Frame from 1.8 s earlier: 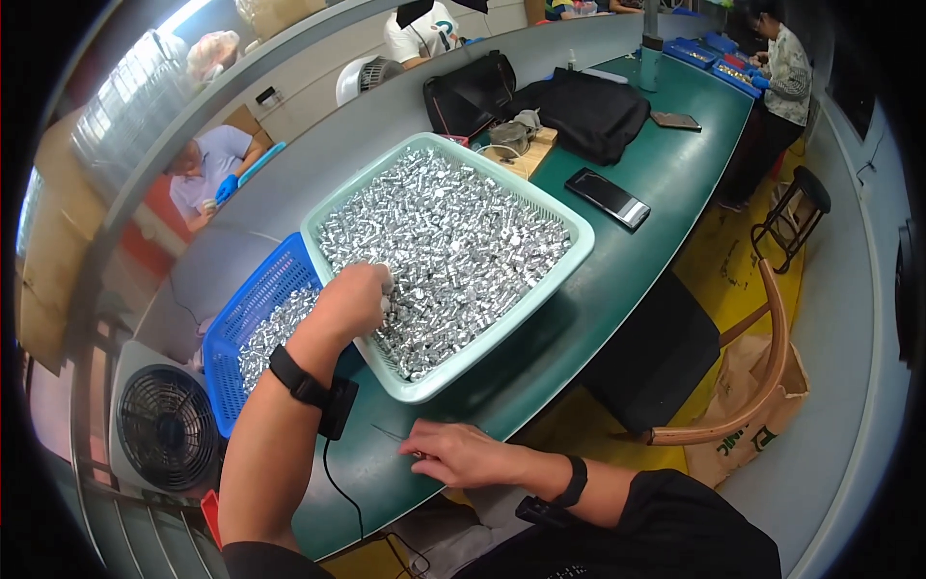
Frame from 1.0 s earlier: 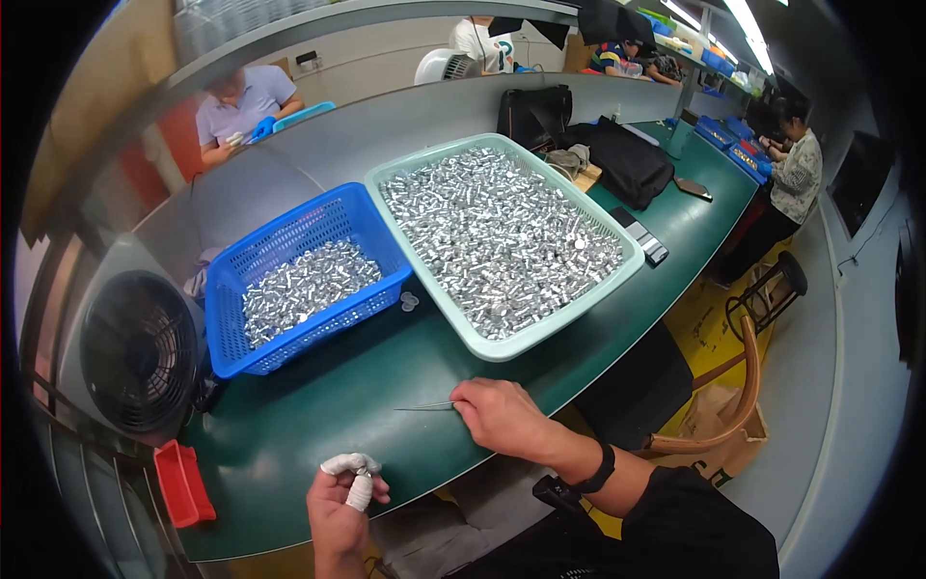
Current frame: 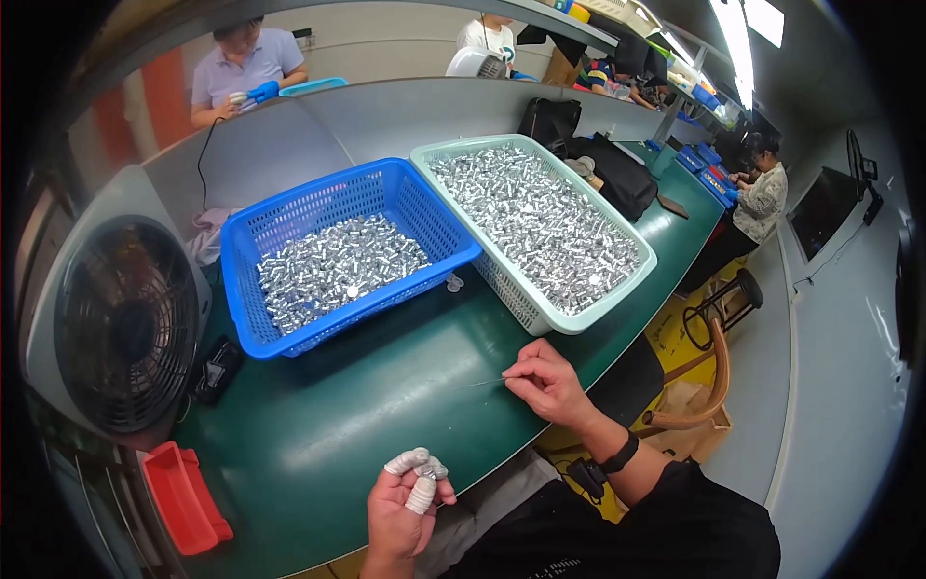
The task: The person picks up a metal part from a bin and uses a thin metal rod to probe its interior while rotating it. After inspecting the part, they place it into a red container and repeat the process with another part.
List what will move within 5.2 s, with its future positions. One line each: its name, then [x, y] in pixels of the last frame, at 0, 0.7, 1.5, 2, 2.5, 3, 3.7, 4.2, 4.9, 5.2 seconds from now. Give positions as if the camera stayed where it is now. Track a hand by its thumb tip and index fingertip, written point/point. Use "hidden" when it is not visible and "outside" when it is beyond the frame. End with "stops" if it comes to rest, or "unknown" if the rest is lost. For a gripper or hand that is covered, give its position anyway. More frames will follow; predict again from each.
thin metal rod: [488, 381] [495, 398] [470, 428] [457, 435] [458, 436] [456, 445] [464, 433] [463, 425] [477, 435] [464, 438]
small silver metal part: [430, 473] [393, 465] [405, 456] [408, 439] [411, 438] [426, 449] [436, 431] [439, 426] [456, 430] [413, 431]
left hand: [429, 480]/[425, 462] [394, 475]/[384, 451] [404, 464]/[398, 445] [403, 449]/[401, 429] [407, 448]/[407, 429] [414, 461]/[414, 450] [426, 437]/[421, 439] [430, 430]/[431, 433] [452, 433]/[451, 424] [410, 440]/[410, 426]
right hand: [513, 381]/[509, 375] [522, 415]/[519, 406] [496, 435]/[489, 430] [497, 440]/[488, 434] [498, 438]/[491, 435] [478, 445]/[473, 439] [484, 430]/[484, 428] [488, 426]/[488, 426] [499, 441]/[497, 441] [504, 448]/[497, 447]

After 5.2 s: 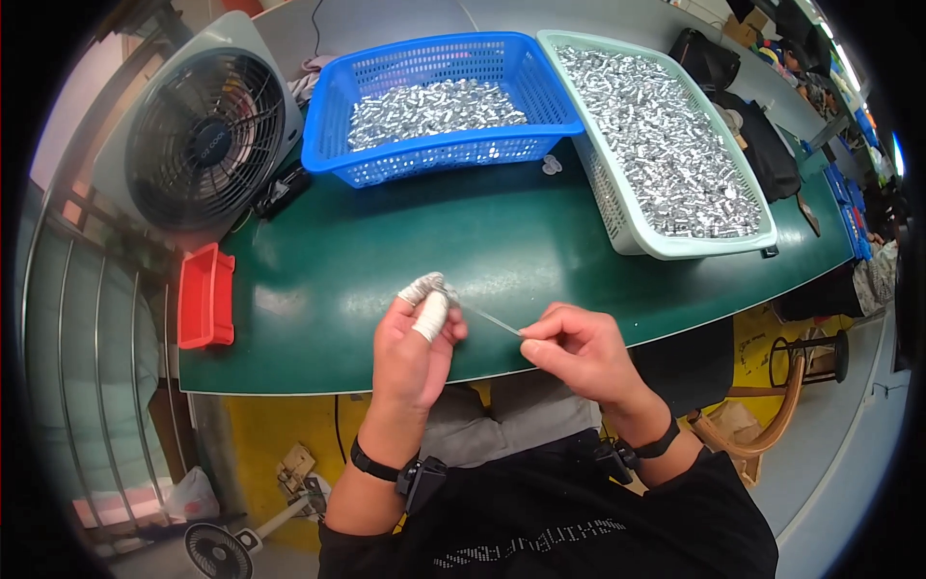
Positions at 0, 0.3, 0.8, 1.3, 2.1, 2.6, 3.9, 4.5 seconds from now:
small silver metal part: [444, 291] [422, 293] [429, 295] [460, 320] [469, 301] [408, 277] [428, 293] [436, 307]
left hand: [436, 299]/[444, 285] [404, 291]/[431, 288] [408, 291]/[442, 294] [447, 315]/[453, 309] [465, 307]/[474, 292] [390, 280]/[408, 261] [413, 299]/[433, 279] [430, 309]/[434, 287]
right hand: [531, 353]/[524, 348] [534, 348]/[529, 339] [520, 348]/[515, 341] [512, 346]/[508, 340] [527, 341]/[521, 333] [539, 339]/[536, 331] [521, 347]/[522, 344] [519, 348]/[513, 348]

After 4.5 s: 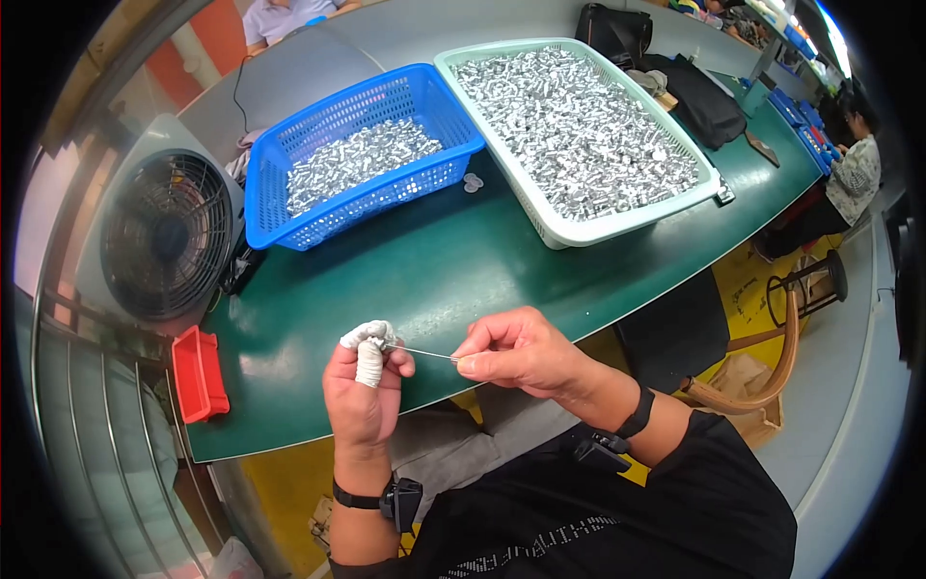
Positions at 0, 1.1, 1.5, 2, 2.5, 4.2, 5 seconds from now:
thin metal rod: [428, 353] [441, 341] [464, 316] [472, 304] [471, 296] [476, 305] [472, 304]
small silver metal part: [383, 343] [399, 332] [352, 320] [380, 324] [371, 328] [384, 336] [373, 332]
left hand: [379, 346]/[378, 326] [392, 341]/[391, 324] [358, 329]/[350, 313] [368, 331]/[363, 318] [365, 339]/[364, 313] [382, 346]/[377, 322] [373, 347]/[372, 322]
right hand: [464, 364]/[461, 364] [471, 352]/[465, 349] [491, 333]/[488, 328] [504, 321]/[502, 314] stops

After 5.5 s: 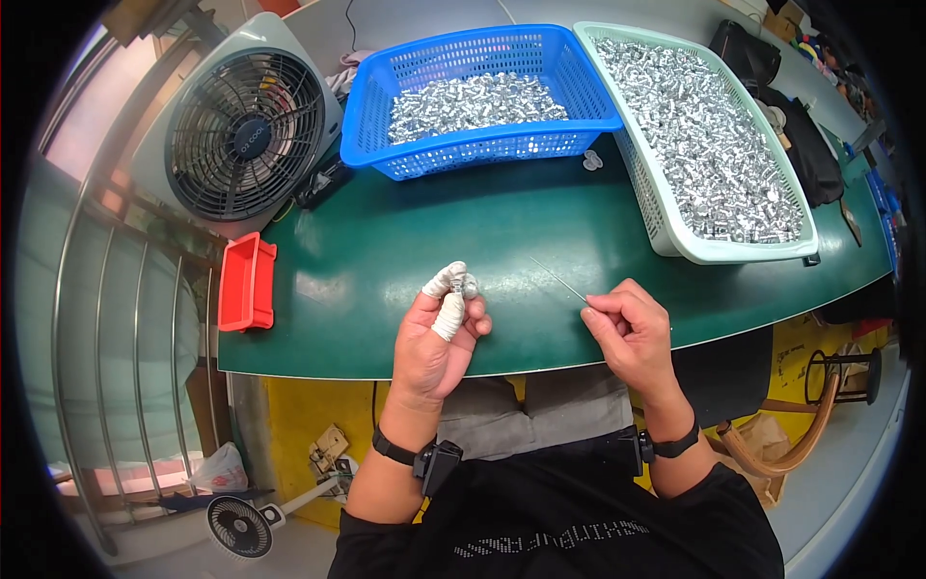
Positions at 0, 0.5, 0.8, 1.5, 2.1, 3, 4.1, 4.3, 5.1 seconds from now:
thin metal rod: [567, 287] [563, 287] [560, 288] [554, 297] [547, 296] [491, 311] [503, 315] [503, 315] [514, 332]
small silver metal part: hidden hidden hidden hidden [651, 134] [430, 288] [452, 297] [456, 298] [492, 320]
left hand: [454, 305]/[458, 272] [452, 302]/[457, 271] [464, 290]/[469, 257] [621, 120]/[617, 102] [637, 142]/[652, 128] [422, 299]/[428, 277] unknown

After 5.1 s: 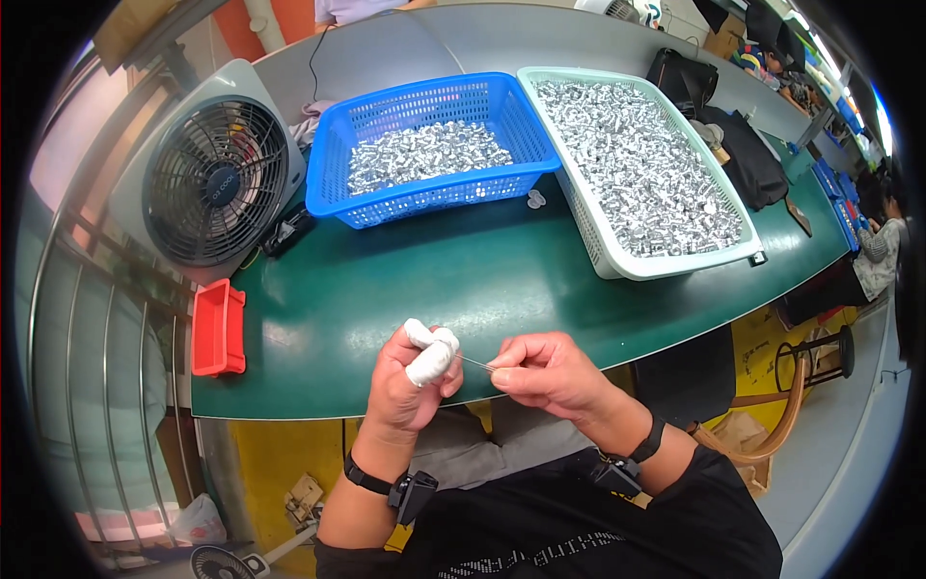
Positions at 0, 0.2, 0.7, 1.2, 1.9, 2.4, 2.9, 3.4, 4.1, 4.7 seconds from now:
thin metal rod: [475, 362] [481, 340] [481, 340] [493, 339] [480, 350] [483, 359] [485, 370] [494, 368] [479, 381] [465, 360]
small silver metal part: [453, 352] [455, 336] [458, 338] [414, 321] [426, 332] [455, 347] [460, 362] [469, 359] [457, 378] [404, 336]
left hand: [436, 352]/[437, 340] [442, 339]/[445, 325] [444, 346]/[447, 327] [398, 324]/[418, 313] [405, 329]/[440, 328] [439, 345]/[456, 346] [450, 356]/[461, 350] [463, 350]/[462, 353] [456, 382]/[458, 371] [391, 343]/[402, 321]
right hand: [498, 371]/[494, 362] [509, 354]/[504, 350] [511, 347]/[506, 345] [520, 364]/[516, 359] [510, 371]/[509, 367] [510, 378]/[505, 374] [512, 390]/[515, 382] [522, 384]/[524, 376] [517, 396]/[517, 396] [507, 382]/[505, 377]

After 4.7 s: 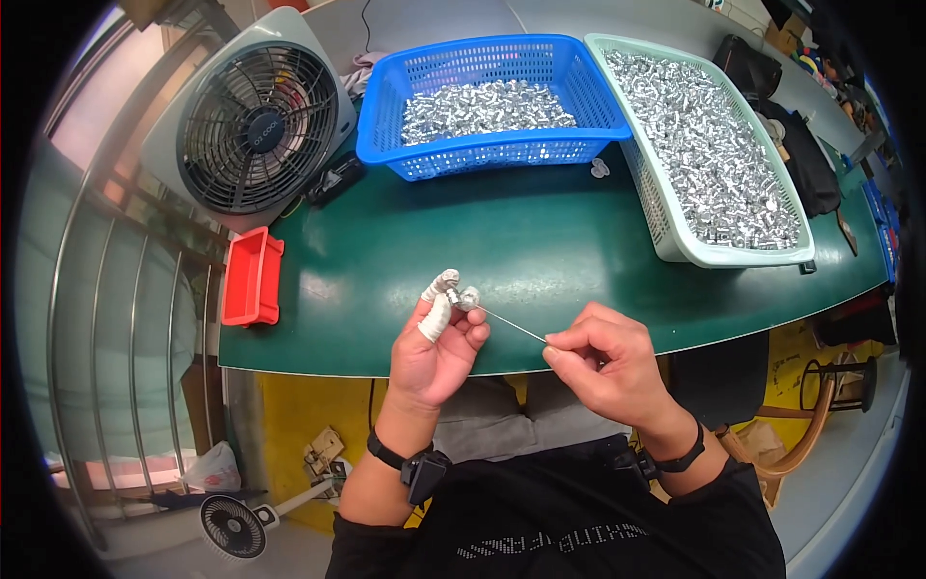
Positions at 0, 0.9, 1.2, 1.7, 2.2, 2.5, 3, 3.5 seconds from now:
small silver metal part: [453, 295] [457, 297] [468, 303] stops
left hand: [438, 302]/[452, 279] [440, 305]/[457, 286] [457, 312]/[466, 293] [461, 308]/[468, 291] [464, 304]/[467, 289] [462, 307]/[468, 290] [465, 306]/[471, 290] [471, 311]/[478, 294]
right hand: [557, 355]/[556, 350] [547, 351]/[546, 347] [553, 347]/[553, 343] [552, 342]/[549, 342] [549, 336]/[546, 333] [551, 341]/[543, 341] [553, 342]/[546, 340] [557, 346]/[547, 341]

